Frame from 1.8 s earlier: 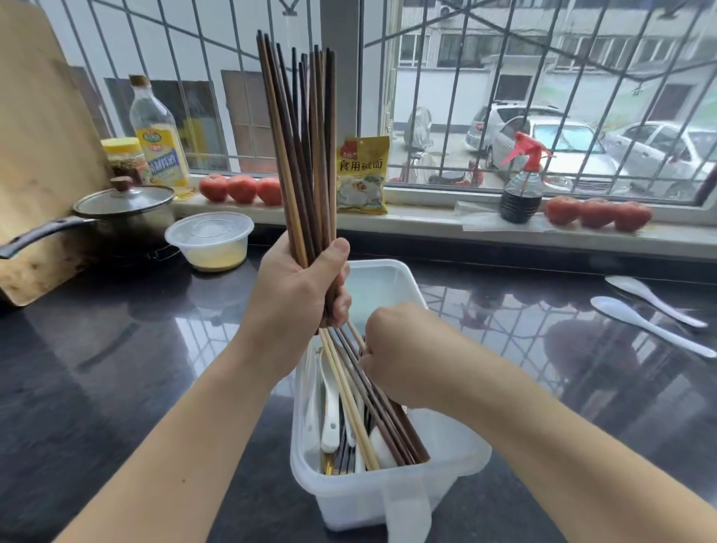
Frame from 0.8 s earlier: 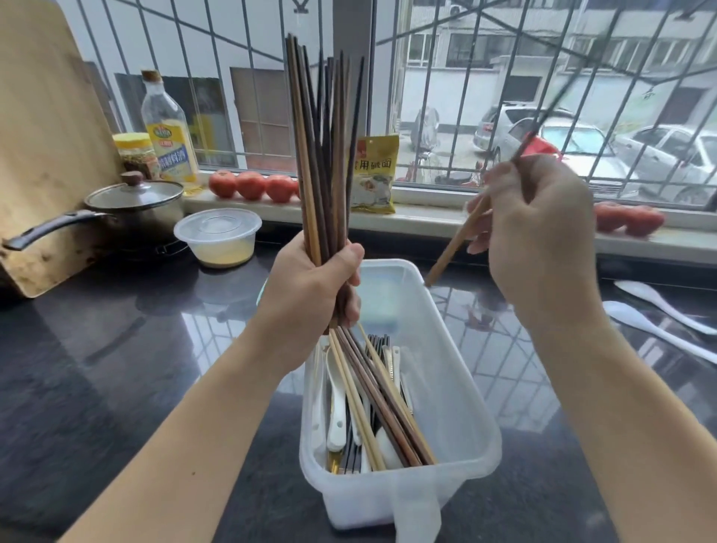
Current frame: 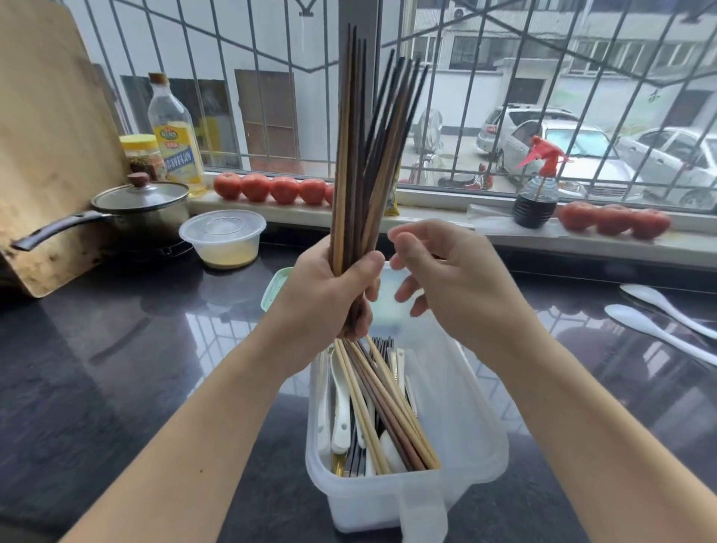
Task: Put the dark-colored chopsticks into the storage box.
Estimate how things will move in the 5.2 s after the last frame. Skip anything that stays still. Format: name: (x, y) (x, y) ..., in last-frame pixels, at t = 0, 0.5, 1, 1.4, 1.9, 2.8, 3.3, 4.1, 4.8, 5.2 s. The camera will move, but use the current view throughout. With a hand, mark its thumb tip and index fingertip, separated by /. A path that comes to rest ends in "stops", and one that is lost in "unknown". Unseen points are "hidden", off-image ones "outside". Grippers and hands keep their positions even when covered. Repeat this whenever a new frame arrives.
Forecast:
bunch of dark chopsticks: (358, 188) (357, 189) (335, 192) (366, 191) (338, 186) (376, 193) (336, 191) (372, 195) (323, 193) (341, 191)
dark chopstick: hidden hidden hidden (416, 161) (526, 156) hidden hidden hidden hidden hidden
left hand: (376, 254)/(370, 264) (373, 255)/(369, 263) (358, 241)/(349, 255) (379, 261)/(382, 260) (361, 252)/(354, 263) (383, 267)/(380, 276) (361, 246)/(352, 268) (387, 261)/(378, 283) (354, 237)/(341, 273) (362, 230)/(358, 260)
right hand: (400, 236)/(388, 242) (496, 183)/(476, 195) (402, 343)/(411, 353) (391, 238)/(378, 240) (498, 173)/(482, 186) (396, 239)/(388, 248) (469, 186)/(458, 208) (396, 240)/(388, 246) (398, 327)/(410, 345) (402, 328)/(417, 344)

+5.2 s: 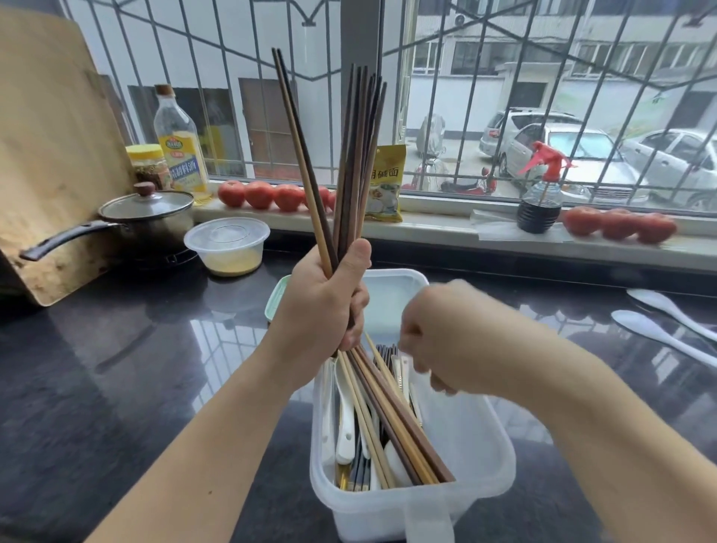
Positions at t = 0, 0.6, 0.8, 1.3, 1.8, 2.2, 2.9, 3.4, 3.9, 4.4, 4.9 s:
bunch of dark chopsticks: (344, 202) (366, 203) (323, 206) (332, 210) (372, 209) (323, 213) (376, 212) (339, 210) (337, 214) (382, 221) (359, 209)
brown chopstick: hidden (476, 193) (478, 228) hidden hidden hidden hidden hidden hidden hidden hidden
left hand: (366, 240)/(362, 269) (378, 266)/(380, 294) (351, 249)/(352, 279) (346, 243)/(348, 261) (380, 264)/(381, 283) (345, 248)/(342, 286) (382, 273)/(381, 280) (360, 254)/(353, 288) (357, 251)/(359, 272) (397, 283)/(397, 291) (376, 264)/(381, 281)
right hand: (406, 337)/(422, 354) (446, 214)/(435, 225) (472, 201)/(463, 222) (382, 370)/(397, 381) (388, 252)/(385, 270) (420, 265)/(431, 291) (406, 244)/(395, 254) (486, 184)/(469, 206) (409, 350)/(418, 359) (410, 245)/(399, 254) (464, 206)/(454, 217)

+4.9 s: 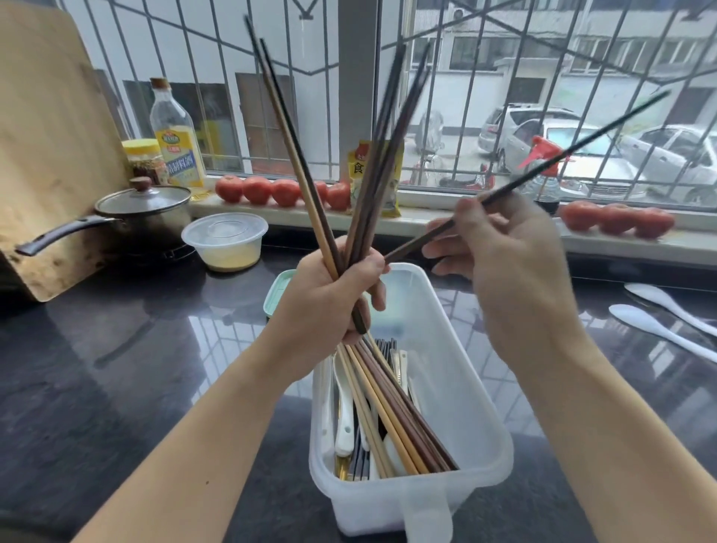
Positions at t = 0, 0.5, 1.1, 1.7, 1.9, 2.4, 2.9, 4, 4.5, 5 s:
bunch of dark chopsticks: (356, 202) (341, 203) (387, 215) (316, 210) (335, 212) (385, 218) (341, 199) (368, 198) (341, 204) (341, 202)
dark chopstick: hidden hidden hidden hidden hidden (452, 199) (478, 212) hidden hidden hidden
dark chopstick: hidden hidden hidden hidden hidden hidden hidden hidden (453, 212) (404, 388)
left hand: (374, 257)/(379, 274) (352, 241)/(355, 262) (388, 266)/(387, 281) (326, 235)/(348, 249) (343, 241)/(361, 250) (392, 269)/(394, 273) (353, 248)/(365, 261) (370, 256)/(384, 264) (351, 249)/(371, 260) (351, 251)/(350, 255)
right hand: (462, 198)/(452, 209) (370, 378)/(385, 386) (406, 244)/(394, 254) (387, 347)/(403, 361) (384, 328)/(411, 348) (406, 247)/(397, 256) (464, 219)/(453, 239) (395, 211)/(390, 211) (438, 213)/(437, 223) (376, 322)/(370, 296)

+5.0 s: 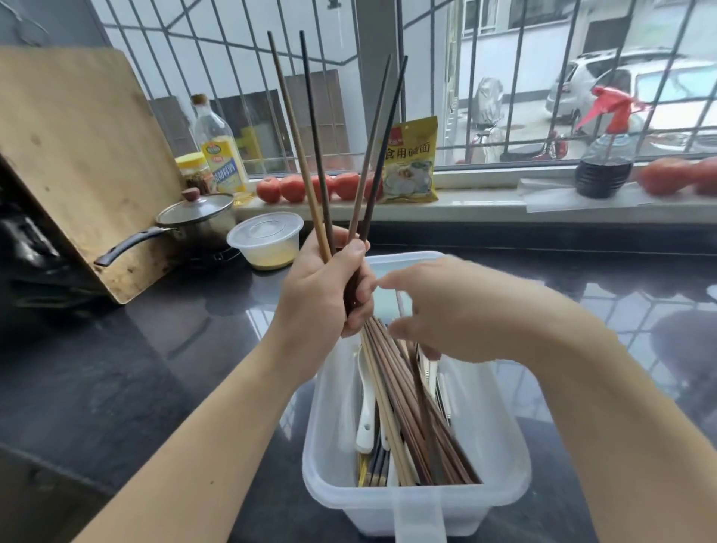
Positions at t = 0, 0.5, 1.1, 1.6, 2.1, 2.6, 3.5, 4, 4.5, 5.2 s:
bunch of dark chopsticks: (339, 193) (342, 196) (340, 196) (344, 196) (340, 200) (345, 188) (362, 193) (374, 191) (357, 199) hidden
dark chopstick: (419, 386) (369, 406) (369, 406) (390, 391) hidden hidden hidden hidden hidden hidden
dark chopstick: (376, 185) (379, 187) (375, 188) (382, 192) (376, 191) (451, 190) hidden hidden hidden hidden
brown chopstick: (362, 185) (364, 187) (362, 188) (369, 192) (363, 191) (390, 181) (433, 171) (452, 284) hidden hidden
dark chopstick: (320, 174) (323, 178) (322, 182) (330, 182) (326, 189) (342, 177) (368, 172) (380, 185) (362, 195) (461, 269)
light brown chopstick: (305, 174) (309, 178) (309, 183) (316, 183) (313, 190) (327, 178) (339, 168) (366, 186) (350, 196) (393, 184)
left hand: (355, 243)/(354, 247) (356, 243)/(357, 246) (356, 242)/(361, 246) (360, 245)/(365, 249) (356, 241)/(361, 246) (367, 246)/(371, 255) (372, 250)/(390, 268) (355, 230)/(373, 246) (357, 243)/(366, 247) (375, 255)/(388, 268)
right hand: (387, 317)/(384, 289) (396, 324)/(404, 344) (393, 349)/(343, 352) (396, 356)/(396, 371) (382, 309)/(358, 308) (451, 178)/(438, 192) (412, 211)/(398, 219) (431, 241)/(426, 237) (430, 238)/(429, 269) (437, 235)/(437, 228)

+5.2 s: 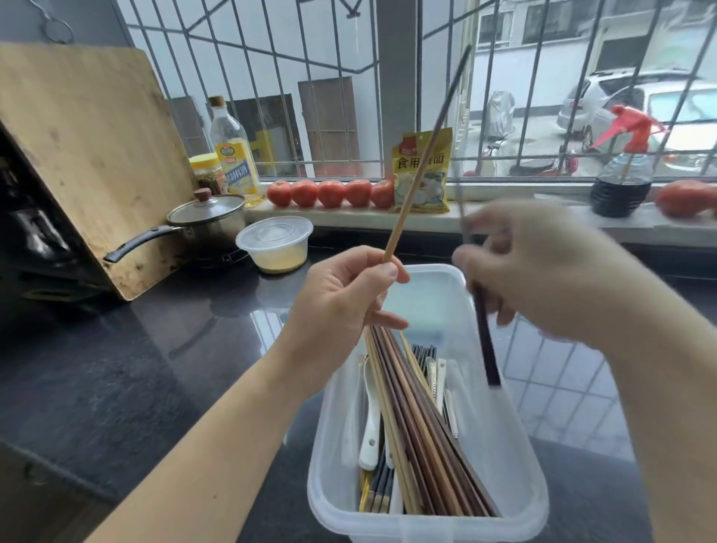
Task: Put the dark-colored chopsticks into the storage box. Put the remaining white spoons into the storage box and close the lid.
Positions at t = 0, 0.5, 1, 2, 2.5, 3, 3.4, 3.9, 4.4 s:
light brown chopstick: (411, 196) (375, 238) (464, 265) hidden hidden hidden hidden hidden hidden
white plastic rice spoon: hidden hidden hidden outside outside outside (665, 336) (711, 327) (709, 338)
left hand: (389, 266)/(402, 281) (401, 265)/(394, 291) (390, 243)/(394, 291) (484, 200)/(487, 215) outside outside (691, 344)/(703, 346) outside outside
right hand: (455, 250)/(454, 242) (436, 303)/(422, 308) (445, 240)/(447, 262) (545, 193)/(525, 212) outside outside (716, 400)/(698, 404) outside outside

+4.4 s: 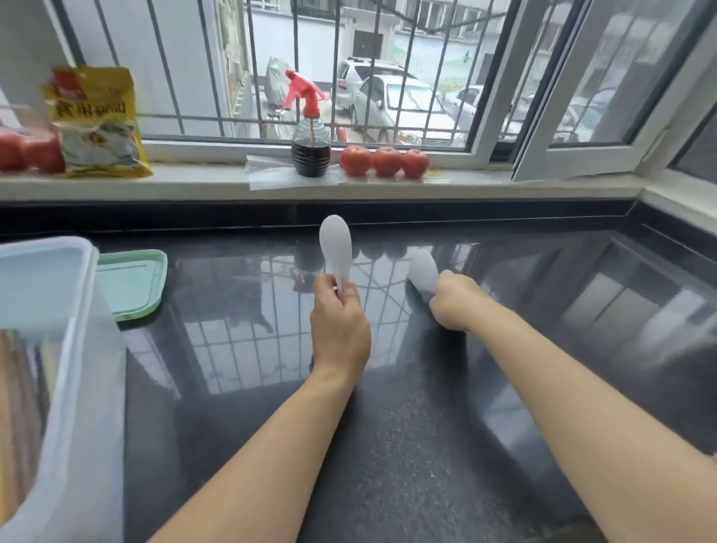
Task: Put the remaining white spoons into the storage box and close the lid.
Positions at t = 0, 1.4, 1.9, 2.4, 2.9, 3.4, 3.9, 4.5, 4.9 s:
white plastic rice spoon: (338, 269) outside outside outside outside outside stops
white plastic rice spoon: (431, 286) (74, 380) (22, 378) stops
green box lid: (125, 286) (125, 286) (125, 286) (125, 286) (125, 286) (125, 286) outside outside outside
left hand: (349, 277)/(355, 287) outside outside outside outside outside outside unknown
right hand: (437, 296)/(443, 289) (11, 334)/(38, 344) outside outside outside outside (202, 298)/(197, 288) (157, 177)/(129, 181) (12, 187)/(92, 174)

